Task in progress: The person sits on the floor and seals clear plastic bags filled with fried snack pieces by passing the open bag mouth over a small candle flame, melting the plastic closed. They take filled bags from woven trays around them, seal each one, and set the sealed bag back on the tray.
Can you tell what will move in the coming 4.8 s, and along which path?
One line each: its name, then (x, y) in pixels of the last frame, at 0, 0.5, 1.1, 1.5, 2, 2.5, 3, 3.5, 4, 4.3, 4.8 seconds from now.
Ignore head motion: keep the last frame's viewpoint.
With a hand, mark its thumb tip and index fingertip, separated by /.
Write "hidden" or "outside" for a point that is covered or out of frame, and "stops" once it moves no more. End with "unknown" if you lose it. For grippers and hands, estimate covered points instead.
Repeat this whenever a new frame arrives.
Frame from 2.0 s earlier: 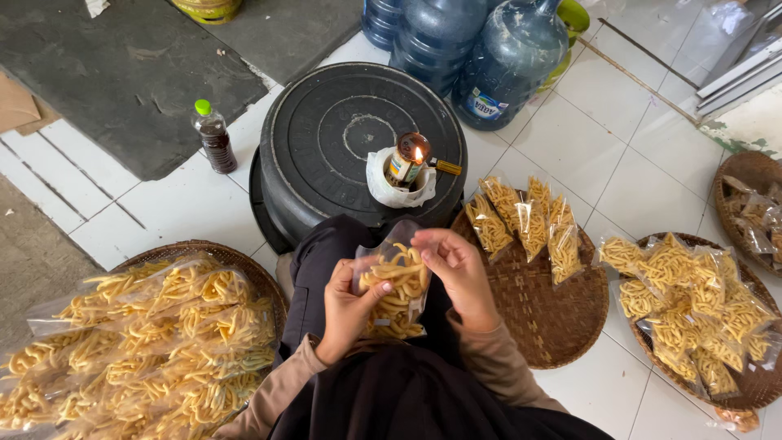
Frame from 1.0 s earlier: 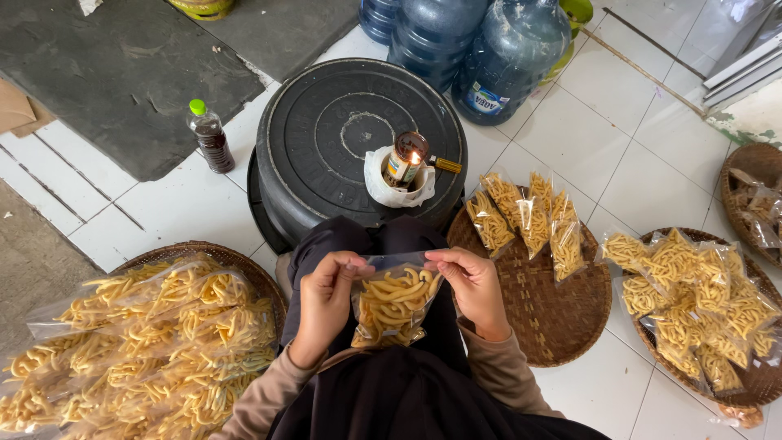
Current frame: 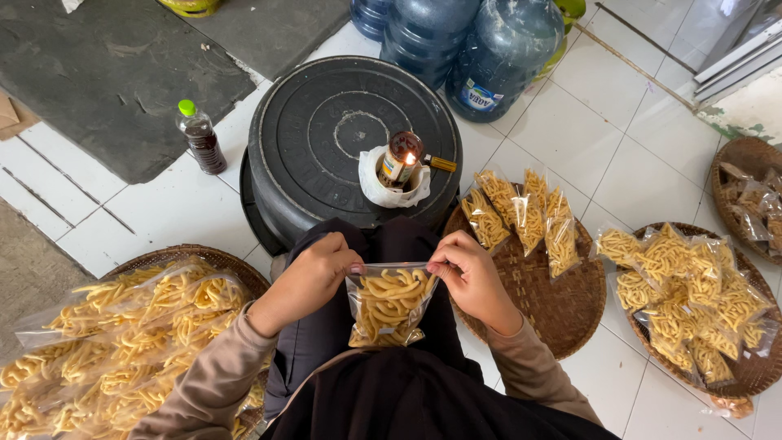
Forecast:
left hand: (352, 266)/(361, 265) (395, 271)/(392, 266) (385, 268)/(379, 265) (384, 271)/(387, 261) (377, 270)/(384, 256) (366, 257)/(370, 258) (393, 266)/(387, 262) (392, 266)/(389, 265) (385, 265)/(382, 267) (348, 257)/(347, 260) (401, 275)/(391, 261)
right hand: (428, 266)/(431, 265) (421, 265)/(424, 263) (407, 277)/(404, 264) (420, 267)/(411, 263) (409, 273)/(403, 258) (414, 258)/(420, 257) (409, 264)/(415, 258) (399, 274)/(401, 260) (397, 268)/(405, 269) (403, 262)/(409, 263) (396, 268)/(399, 267)

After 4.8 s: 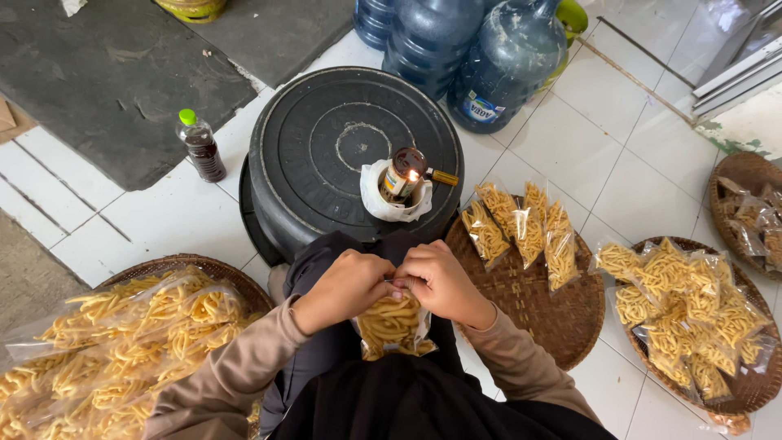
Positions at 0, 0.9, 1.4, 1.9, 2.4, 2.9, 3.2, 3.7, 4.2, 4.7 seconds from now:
clear bag of fried snack sticks: (393, 320) (408, 293) (413, 283) (414, 272) (413, 270) (413, 268) (414, 268) (417, 265) stops
left hand: (402, 291)/(392, 277) (397, 244)/(400, 235) (394, 226)/(393, 228) (389, 210)/(388, 215) (389, 209)/(387, 214) (390, 208)/(388, 213) (391, 206)/(390, 214) (396, 203)/(393, 212) (399, 200)/(395, 209) (402, 199)/(397, 207)
right hand: (398, 284)/(400, 284) (424, 239)/(421, 226) (423, 214)/(419, 216) (416, 198)/(414, 201) (414, 196)/(414, 199) (415, 195)/(415, 196) (417, 192)/(417, 195) (421, 189)/(422, 190) (426, 190)/(425, 190) (429, 189)/(428, 190)

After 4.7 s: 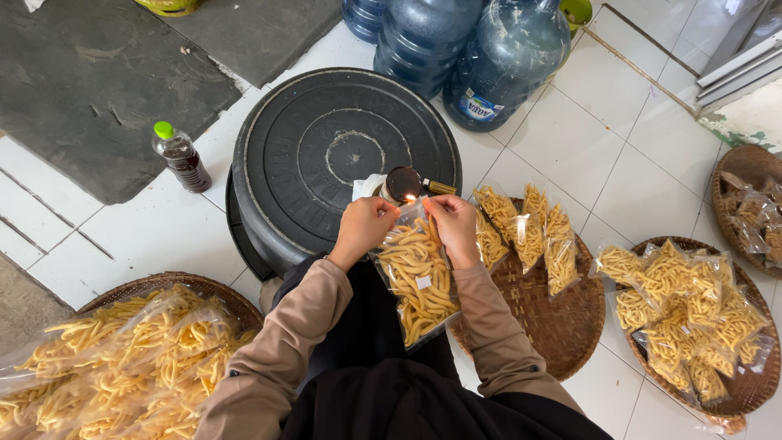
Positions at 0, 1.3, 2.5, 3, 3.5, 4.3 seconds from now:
left hand: (397, 211)/(392, 218) (395, 208)/(388, 209) (389, 204)/(385, 203) (385, 205)/(380, 202) (381, 208)/(376, 200) (385, 207)/(368, 196)
right hand: (426, 199)/(425, 199) (431, 196)/(430, 198) (440, 192)/(440, 196) stops

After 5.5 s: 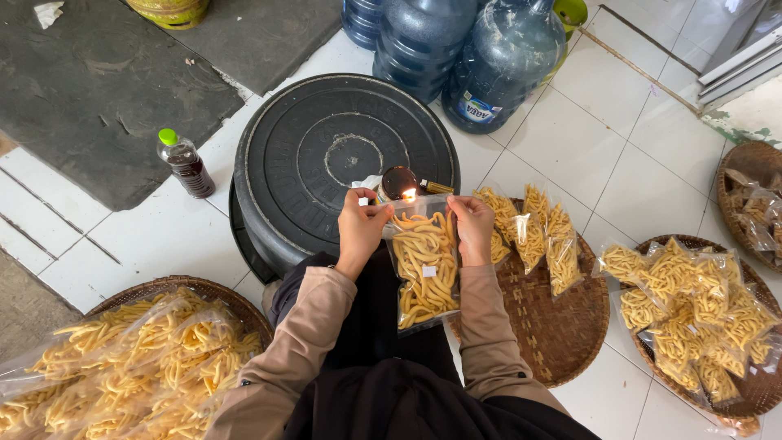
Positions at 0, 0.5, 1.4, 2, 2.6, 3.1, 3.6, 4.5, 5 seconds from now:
clear bag of fried snack sticks: (426, 263) (430, 263) (435, 263) (438, 264) (440, 265) (443, 267) (442, 265) (439, 263) (433, 262)
left hand: (390, 206)/(372, 196) (394, 207)/(374, 199) (398, 208)/(377, 205) (405, 206)/(383, 205) (409, 207)/(387, 203) (412, 206)/(391, 205) (412, 206)/(390, 203) (404, 205)/(382, 204) (395, 204)/(372, 205)
right hand: (448, 192)/(447, 195) (453, 193)/(452, 197) (460, 196)/(458, 200) (466, 196)/(465, 200) (470, 198)/(470, 202) (474, 201)/(473, 205) (472, 201)/(471, 203) (466, 196)/(465, 200) (456, 193)/(456, 197)

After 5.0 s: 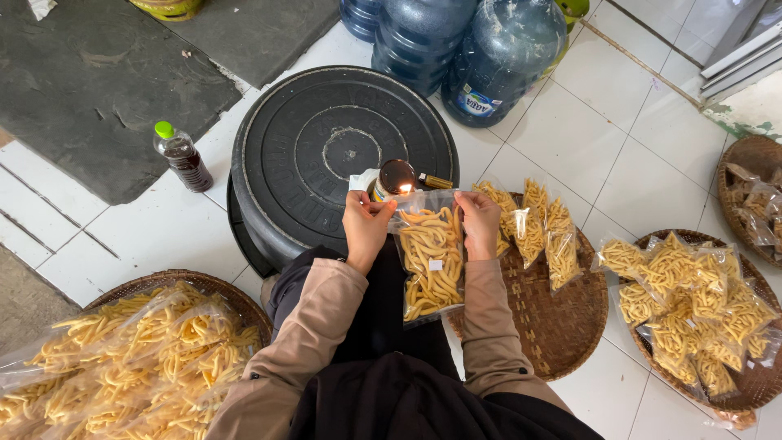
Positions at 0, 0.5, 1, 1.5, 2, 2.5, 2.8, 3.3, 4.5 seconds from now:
clear bag of fried snack sticks: (431, 257) (425, 257) (418, 260) (419, 260) (429, 256) (437, 255) (438, 256) (435, 256) (380, 267)
left hand: (393, 198)/(371, 199) (384, 200)/(361, 203) (377, 203)/(353, 206) (376, 202)/(355, 205) (390, 194)/(369, 196) (405, 191)/(382, 192) (410, 193)/(386, 192) (401, 194)/(379, 194) (331, 209)/(307, 214)
right hand: (455, 187)/(455, 191) (446, 186)/(446, 190) (439, 186)/(439, 191) (439, 184)/(438, 189) (453, 184)/(452, 188) (467, 187)/(465, 190) (470, 190)/(468, 193) (464, 188)/(463, 191) (402, 189)/(402, 191)

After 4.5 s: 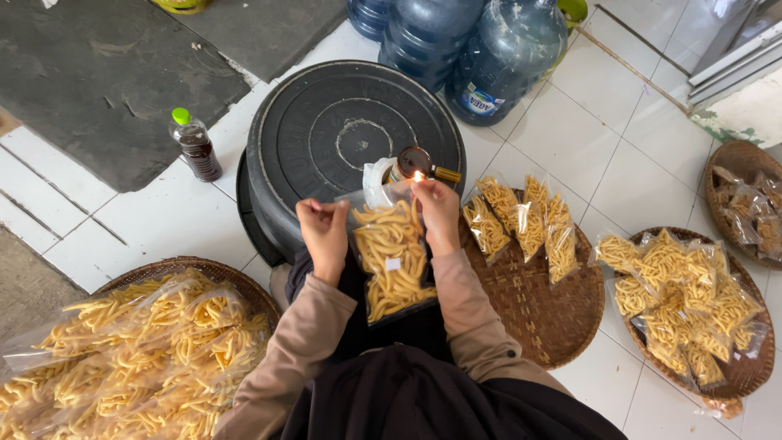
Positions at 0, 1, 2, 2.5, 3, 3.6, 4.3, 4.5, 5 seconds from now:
clear bag of fried snack sticks: (391, 254) (401, 278) (453, 308) (698, 274) (704, 280) stops
clear bag of fried snack sticks: (561, 251) (561, 251) (561, 251) (561, 251) (561, 238) (546, 222) (412, 281) (399, 274) (395, 281)
left hand: (343, 198)/(320, 202) (366, 275)/(341, 293) (439, 280)/(424, 278) (413, 268)/(412, 271) (418, 277)/(427, 268) (471, 288)/(473, 265) (393, 259)/(398, 243) (363, 301)/(379, 244) (353, 307)/(366, 238)
right hand: (411, 181)/(411, 183) (461, 252)/(477, 217) (499, 305)/(500, 294) (681, 275)/(680, 273) (566, 228)/(569, 211) (574, 241)/(579, 239) (479, 259)/(488, 229) (442, 252)/(404, 232) (429, 264)/(394, 241)

